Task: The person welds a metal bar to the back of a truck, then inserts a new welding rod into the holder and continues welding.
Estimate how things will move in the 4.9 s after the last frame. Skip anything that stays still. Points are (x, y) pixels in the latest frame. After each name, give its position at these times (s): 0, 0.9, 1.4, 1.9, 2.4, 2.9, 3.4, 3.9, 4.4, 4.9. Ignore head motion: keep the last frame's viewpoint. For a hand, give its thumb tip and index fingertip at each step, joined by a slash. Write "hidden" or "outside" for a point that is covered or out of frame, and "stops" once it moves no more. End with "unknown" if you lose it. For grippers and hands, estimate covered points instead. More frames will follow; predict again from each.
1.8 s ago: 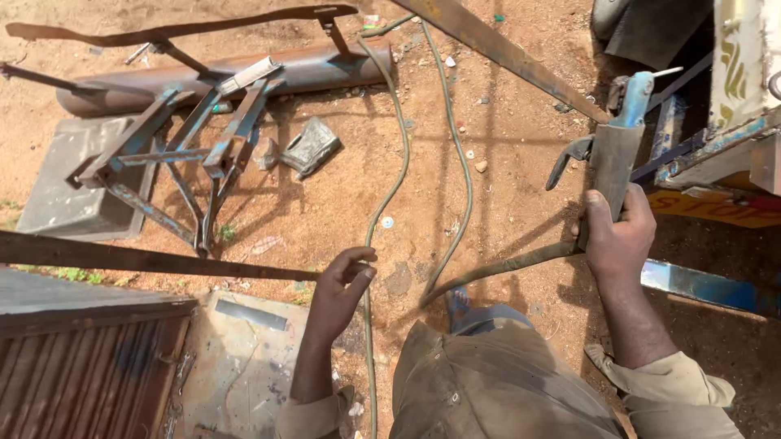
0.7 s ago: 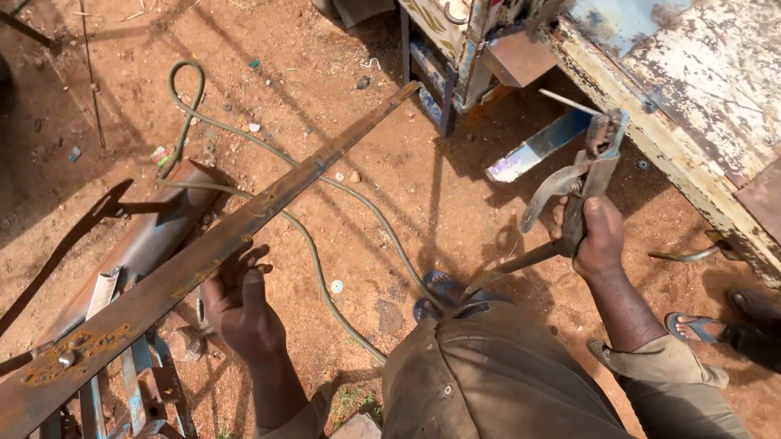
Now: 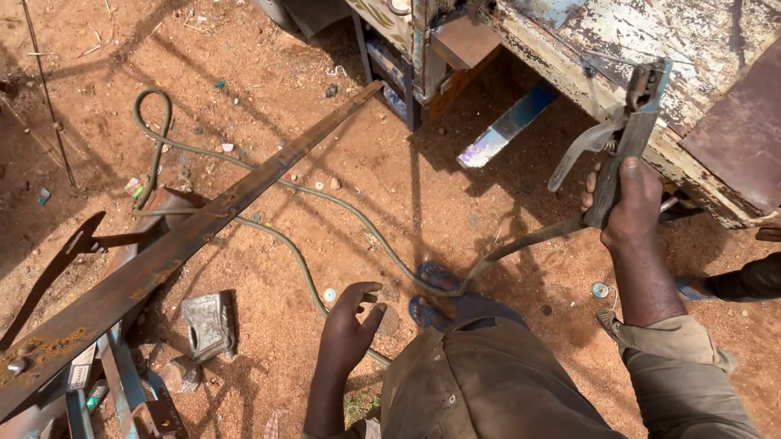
welding electrode holder with rod: (625, 149) (500, 148) (465, 133) (464, 128) (471, 119) (468, 121) (466, 116) (486, 97) (475, 131) (489, 125)
left hand: (384, 307)/(378, 284) (472, 118)/(481, 114) (452, 109)/(478, 107) (469, 111)/(491, 109) (476, 112)/(500, 110) (471, 119)/(494, 111) (483, 130)/(504, 126) (476, 118)/(498, 122) (413, 296)/(393, 286) (391, 311)/(387, 316)
right hand: (622, 158)/(599, 171) (503, 166)/(513, 142) (474, 155)/(476, 115) (478, 153)/(478, 112) (486, 148)/(486, 102) (479, 147)/(482, 105) (482, 144)/(484, 102) (494, 131)/(508, 99) (486, 157)/(489, 114) (502, 151)/(505, 115)

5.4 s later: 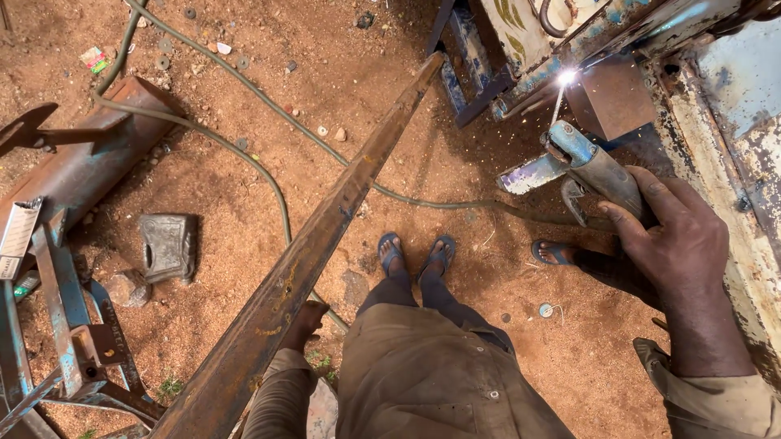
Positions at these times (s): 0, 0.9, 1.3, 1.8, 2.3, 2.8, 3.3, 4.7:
welding electrode holder with rod: (603, 173) (603, 166) (605, 163) (594, 185) (577, 177) (580, 176) (599, 217) (600, 161)
left hand: (330, 304)/(327, 307) (356, 290)/(353, 288) (334, 308)/(329, 309) (422, 271)/(421, 262) (584, 206)/(559, 175) (586, 205)/(561, 177) (561, 250)/(555, 219) (559, 152)/(565, 133)
right hand: (604, 211)/(634, 174) (601, 204)/(634, 171) (602, 204)/(634, 170) (591, 215)/(624, 182) (583, 202)/(606, 175) (589, 201)/(610, 177) (578, 237)/(598, 218) (580, 172)/(580, 154)

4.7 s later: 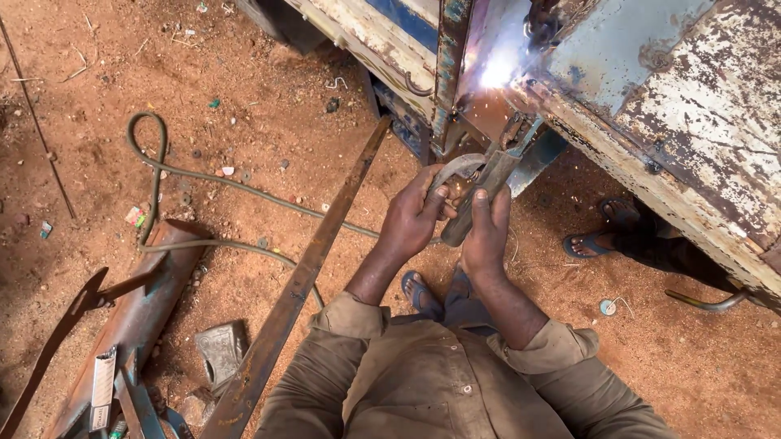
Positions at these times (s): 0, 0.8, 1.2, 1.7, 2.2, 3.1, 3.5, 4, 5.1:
welding electrode holder with rod: (492, 179) (491, 176) (493, 175) (497, 174) (497, 174) (497, 167) (502, 162) (507, 157) (511, 152)
left hand: (446, 188)/(450, 169) (449, 188)/(448, 168) (450, 188)/(446, 167) (453, 189)/(452, 167) (452, 187)/(449, 166) (448, 185)/(452, 167) (454, 183)/(460, 170) (463, 183)/(470, 169) (463, 180)/(471, 166)
right hand: (483, 192)/(482, 175) (484, 189)/(482, 167) (486, 188)/(479, 168) (490, 188)/(485, 168) (488, 188)/(487, 168) (486, 185)/(486, 173) (494, 179)/(495, 163) (499, 174)/(498, 164) (506, 171)/(505, 157)

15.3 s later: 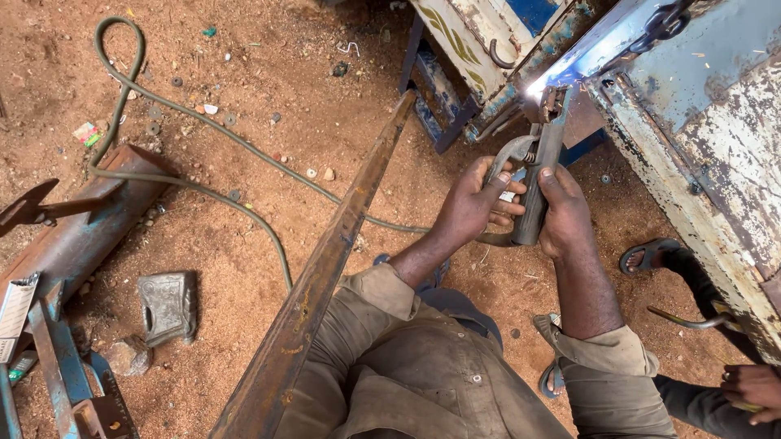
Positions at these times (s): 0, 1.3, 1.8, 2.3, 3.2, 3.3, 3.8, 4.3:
welding electrode holder with rod: (545, 154) (541, 152) (563, 199) (554, 284) (595, 316) (584, 325) (542, 345) (522, 341)
left hand: (504, 174)/(507, 165) (500, 171)/(503, 164) (529, 232)/(518, 210) (544, 352)/(546, 313) (476, 361)/(459, 330) (461, 357)/(446, 325) (352, 368)/(335, 348) (246, 388)/(203, 410)
right hand: (548, 168)/(532, 162) (544, 166)/(529, 160) (569, 220)/(547, 187) (544, 318)/(548, 263) (579, 337)/(594, 319) (567, 338)/(580, 323) (526, 363)/(539, 345) (506, 355)/(519, 344)

